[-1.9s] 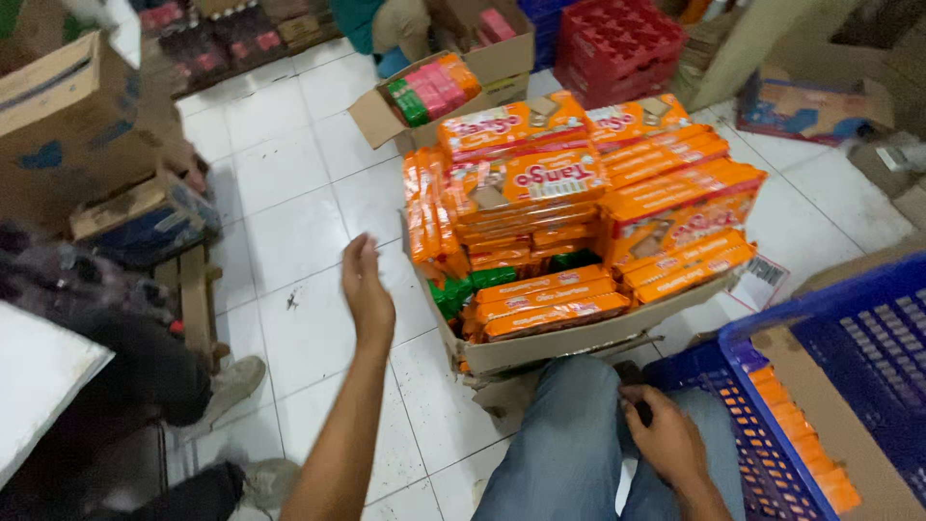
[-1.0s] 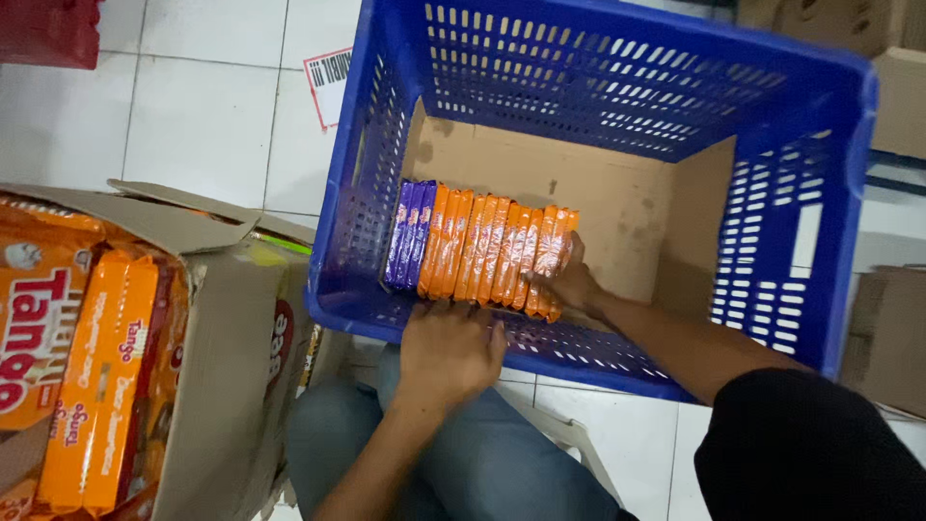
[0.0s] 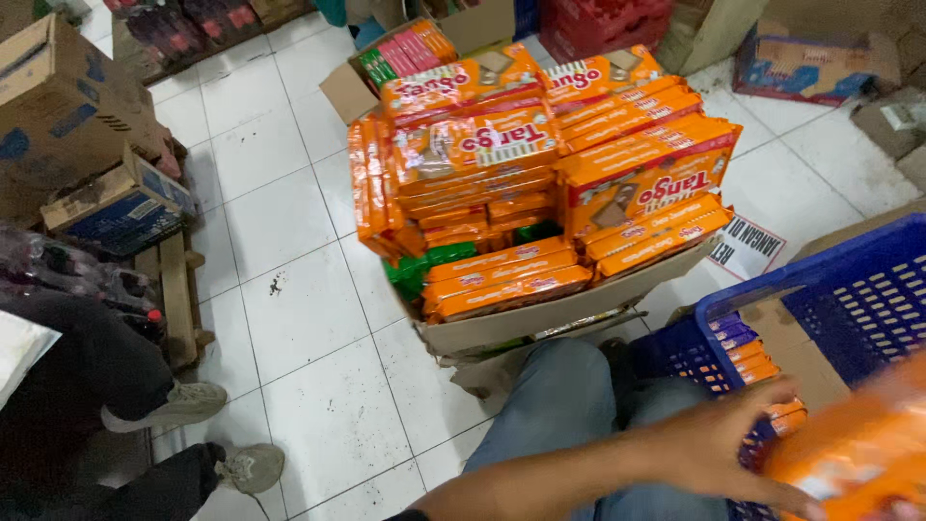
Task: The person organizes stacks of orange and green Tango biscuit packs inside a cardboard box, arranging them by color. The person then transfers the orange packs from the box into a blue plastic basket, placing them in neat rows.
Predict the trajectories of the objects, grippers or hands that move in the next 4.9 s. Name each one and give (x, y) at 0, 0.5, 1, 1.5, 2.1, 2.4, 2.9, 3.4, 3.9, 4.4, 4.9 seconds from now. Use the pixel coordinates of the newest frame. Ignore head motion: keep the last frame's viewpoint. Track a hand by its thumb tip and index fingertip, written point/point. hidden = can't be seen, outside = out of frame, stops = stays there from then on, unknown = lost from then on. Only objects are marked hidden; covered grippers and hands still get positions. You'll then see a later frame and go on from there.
stack of orange Tango packs: (857, 446) (474, 259) (478, 244) (468, 247) stops
stack of orange Tango packs: (787, 417) (787, 417) (787, 417) (787, 417) (798, 437) (794, 447) (795, 451) outside (625, 221) (655, 211) (655, 211)
left hand: (797, 514)/(799, 395) (454, 307)/(479, 281) (507, 330)/(511, 283) (793, 444)/(804, 409) (803, 414)/(800, 399) (800, 416)/(800, 400) (791, 414)/(772, 394) (640, 417)/(640, 395) (609, 407)/(611, 390) (628, 404)/(632, 385) (787, 389)/(780, 372)
right hand: (810, 510)/(808, 473) (573, 424)/(578, 366) (681, 508)/(671, 474) (805, 458)/(811, 453) (759, 455)/(796, 463) (785, 466)/(821, 481) (764, 465)/(789, 466) outside (683, 232)/(625, 178) (766, 286)/(826, 220) (748, 457)/(784, 449)

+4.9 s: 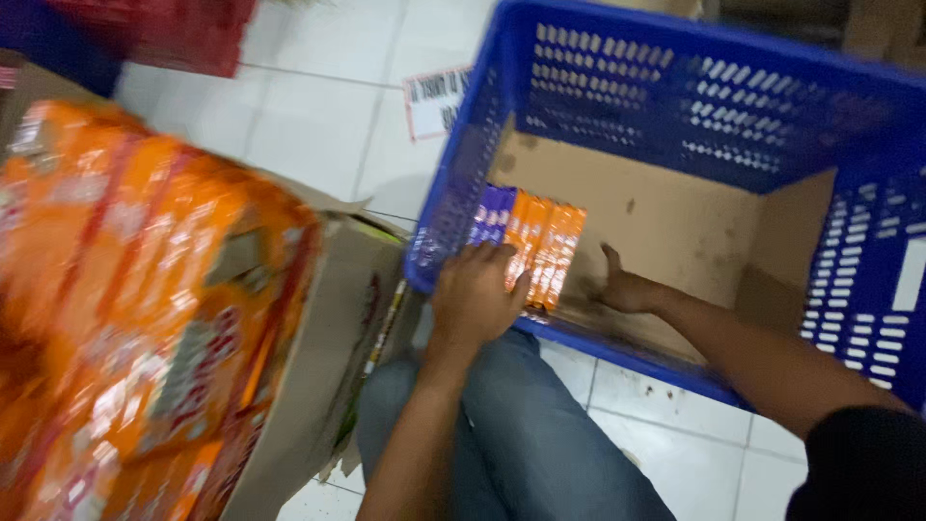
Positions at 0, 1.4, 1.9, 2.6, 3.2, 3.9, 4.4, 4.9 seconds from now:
stack of orange Tango packs: (556, 256) (386, 456) outside outside outside stops
stack of orange Tango packs: (524, 239) (524, 239) (524, 239) (524, 239) (524, 239) (532, 240) (601, 232) (226, 380)
left hand: (525, 286)/(513, 268) outside outside outside (469, 403)/(467, 379) (483, 276)/(481, 283) (492, 310)/(482, 295) outside/(383, 516)
right hand: (582, 304)/(602, 262) (453, 471)/(432, 425) (437, 477)/(419, 453) (434, 500)/(414, 481) (489, 316)/(488, 310) (512, 247)/(541, 215) (610, 238)/(619, 209) (201, 501)/(116, 323)

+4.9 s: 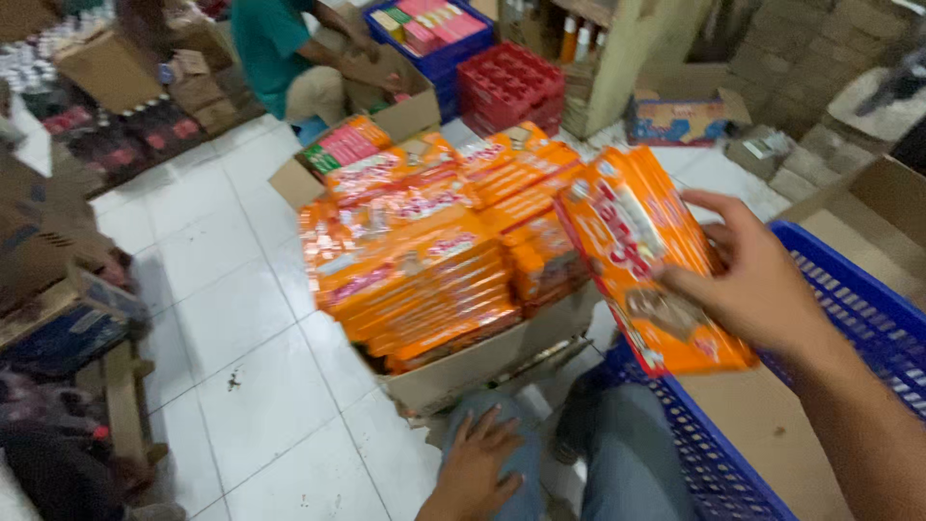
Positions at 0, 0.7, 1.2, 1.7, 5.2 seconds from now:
stack of orange Tango packs: (651, 260) (389, 190) (399, 191) (388, 198) (388, 198)
left hand: (523, 486)/(527, 447) (484, 520)/(487, 467) (497, 498)/(498, 459) (726, 403)/(731, 392) (518, 360)/(516, 330)
right hand: (657, 283)/(679, 208) (408, 216)/(357, 169) (462, 191)/(446, 163) (703, 381)/(703, 385) (637, 305)/(659, 248)

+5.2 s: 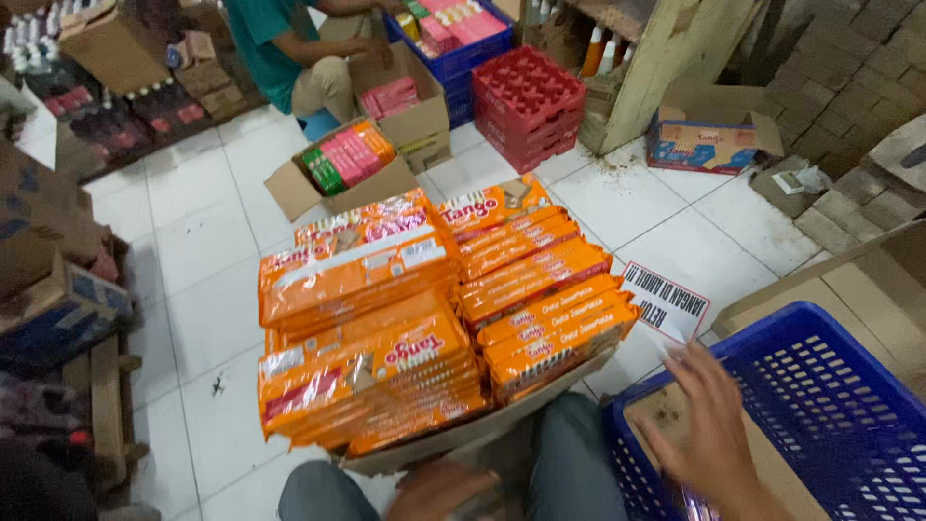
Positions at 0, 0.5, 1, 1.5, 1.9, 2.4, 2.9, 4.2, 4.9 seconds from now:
stack of orange Tango packs: (557, 336) (592, 390) outside (464, 505) (460, 508) (461, 510) outside hidden outside
stack of orange Tango packs: (535, 279) (535, 279) (535, 279) (532, 298) (653, 267) (599, 321) (563, 344) hidden (561, 500)
stack of orange Tango packs: (518, 239) (518, 239) (518, 239) (518, 239) (518, 239) (518, 239) (518, 239) (525, 251) (512, 283)
left hand: (480, 519)/(480, 483) outside/(520, 473) outside/(481, 511) outside/(417, 441) outside/(425, 453) outside/(454, 483) outside/(463, 512) unknown
right hand: (632, 428)/(664, 371) (610, 442)/(609, 363) (555, 385)/(550, 329) (554, 333)/(546, 293) (675, 300)/(692, 232) (613, 351)/(598, 294) (588, 380)/(565, 310) (555, 257)/(560, 220) (540, 328)/(517, 251)

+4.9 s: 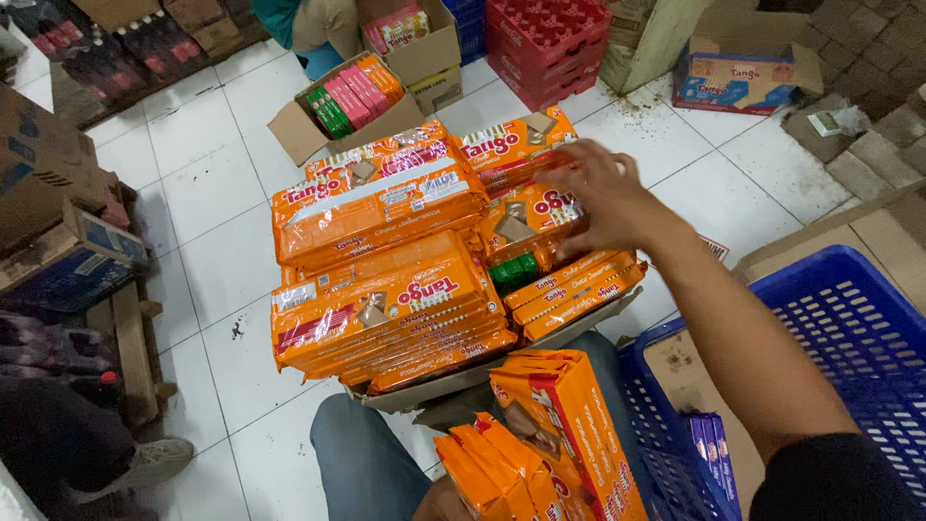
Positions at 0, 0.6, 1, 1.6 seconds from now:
stack of orange Tango packs: (532, 213) (523, 201) (527, 198) (544, 191)
left hand: outside/(503, 502) outside/(523, 482) outside/(516, 492) (479, 509)/(508, 448)
right hand: (559, 260)/(538, 179) (541, 239)/(515, 173) (536, 235)/(514, 170) (557, 270)/(557, 210)

